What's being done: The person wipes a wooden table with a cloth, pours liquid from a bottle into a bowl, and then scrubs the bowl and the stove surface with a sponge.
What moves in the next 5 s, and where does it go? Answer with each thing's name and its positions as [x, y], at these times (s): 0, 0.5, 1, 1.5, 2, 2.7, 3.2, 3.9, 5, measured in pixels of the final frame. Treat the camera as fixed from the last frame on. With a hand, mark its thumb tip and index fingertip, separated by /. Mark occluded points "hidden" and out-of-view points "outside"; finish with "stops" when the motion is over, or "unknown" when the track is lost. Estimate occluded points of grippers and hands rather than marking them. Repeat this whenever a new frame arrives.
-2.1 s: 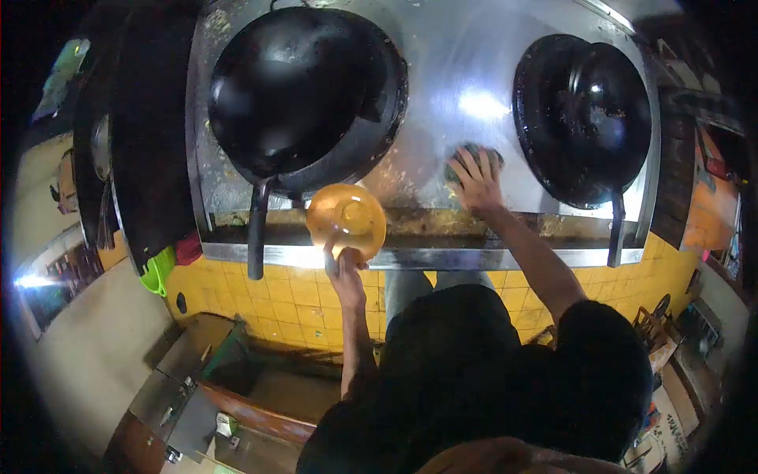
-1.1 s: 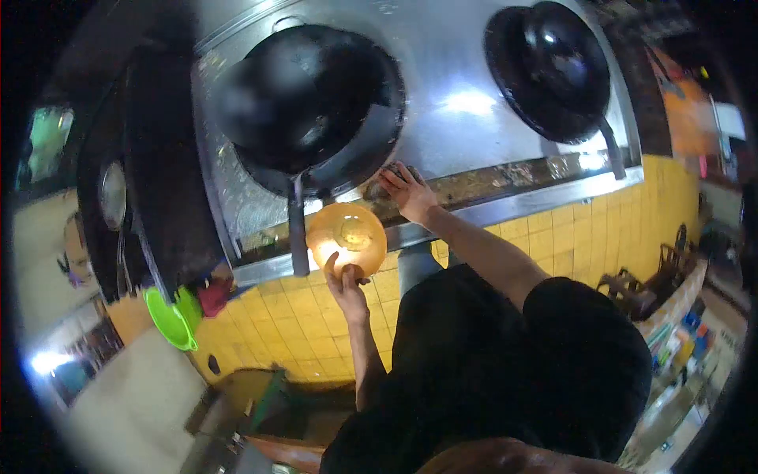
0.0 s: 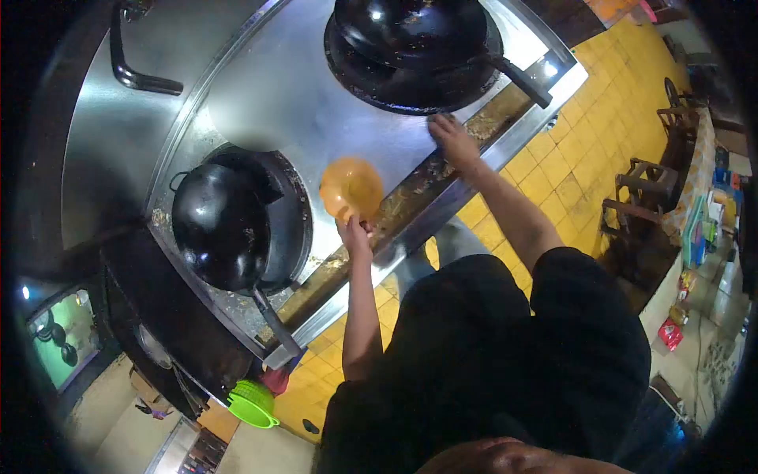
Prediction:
orange plastic bowl: [352, 190] [375, 145] stops
dark green scouring cloth: [441, 123] [449, 147] [340, 211] [316, 262] [317, 147] [214, 201] [168, 233] [224, 302] [252, 331]
left hand: [357, 207]/[348, 202] [376, 165]/[379, 168] [348, 335]/[345, 331] [298, 358]/[300, 361] [288, 336]/[295, 336] [289, 343]/[299, 359] [279, 344]/[287, 361] [273, 344]/[284, 359] [413, 403]/[411, 402]
right hand: [440, 138]/[430, 124] [449, 149]/[443, 131] [342, 225]/[328, 211] [313, 266]/[309, 254] [310, 155]/[315, 141] [315, 192]/[323, 183] [175, 252]/[177, 230] [236, 315]/[221, 305] [258, 338]/[251, 335]

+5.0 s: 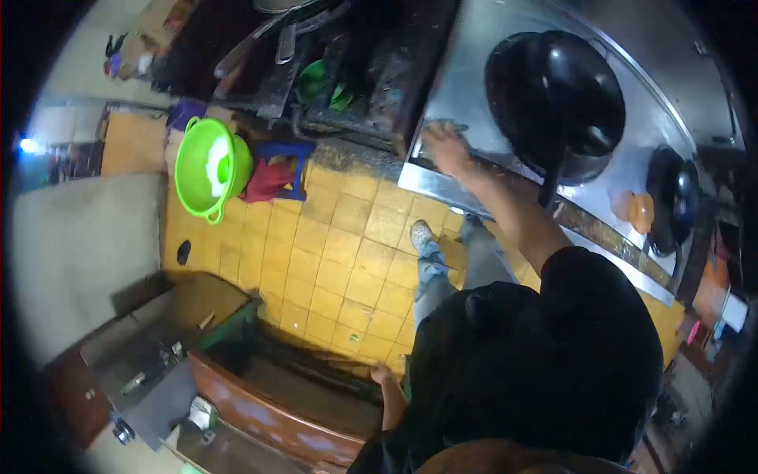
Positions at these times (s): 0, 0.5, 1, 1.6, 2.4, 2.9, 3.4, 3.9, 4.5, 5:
dark green scouring cloth: [442, 133] [463, 115] [525, 175] [475, 144] [606, 210] [637, 157] [632, 154] [601, 58] [477, 10] [523, 13]
left hand: [383, 362]/[380, 359] [346, 193]/[339, 182] [357, 298]/[355, 293] [369, 316]/[367, 311] [427, 168]/[427, 172] [431, 168]/[424, 178] [422, 205]/[402, 203] [427, 195]/[404, 212] [430, 189]/[406, 207] [433, 180]/[408, 197]
right hand: [436, 144]/[429, 132] [447, 130]/[448, 113] [519, 185]/[521, 173] [475, 160]/[470, 147] [614, 202]/[607, 199] [632, 151]/[639, 151] [627, 149]/[629, 149] [591, 52]/[593, 53] [480, 15]/[475, 14] [520, 11]/[521, 10]

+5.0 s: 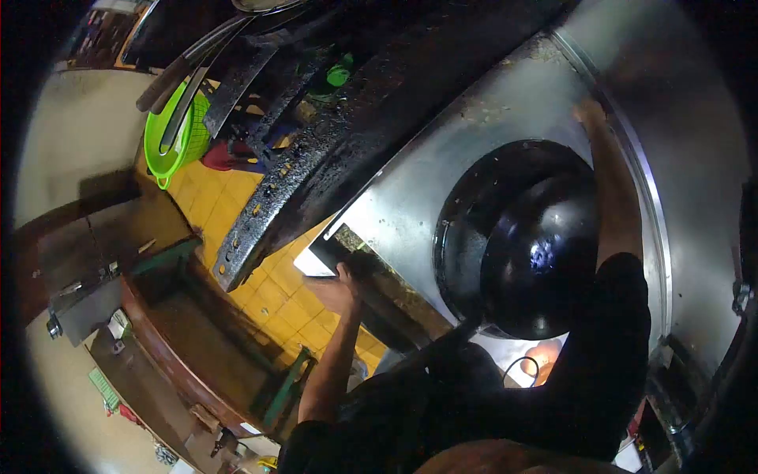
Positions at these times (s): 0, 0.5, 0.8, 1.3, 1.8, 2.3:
dark green scouring cloth: [582, 107] [547, 45] [545, 46] [458, 133] [426, 171] [365, 222]
right hand: [579, 102]/[582, 101] [540, 49]/[546, 46] [531, 40]/[535, 27] [444, 152]/[443, 121] [423, 190]/[424, 166] [360, 241]/[358, 218]

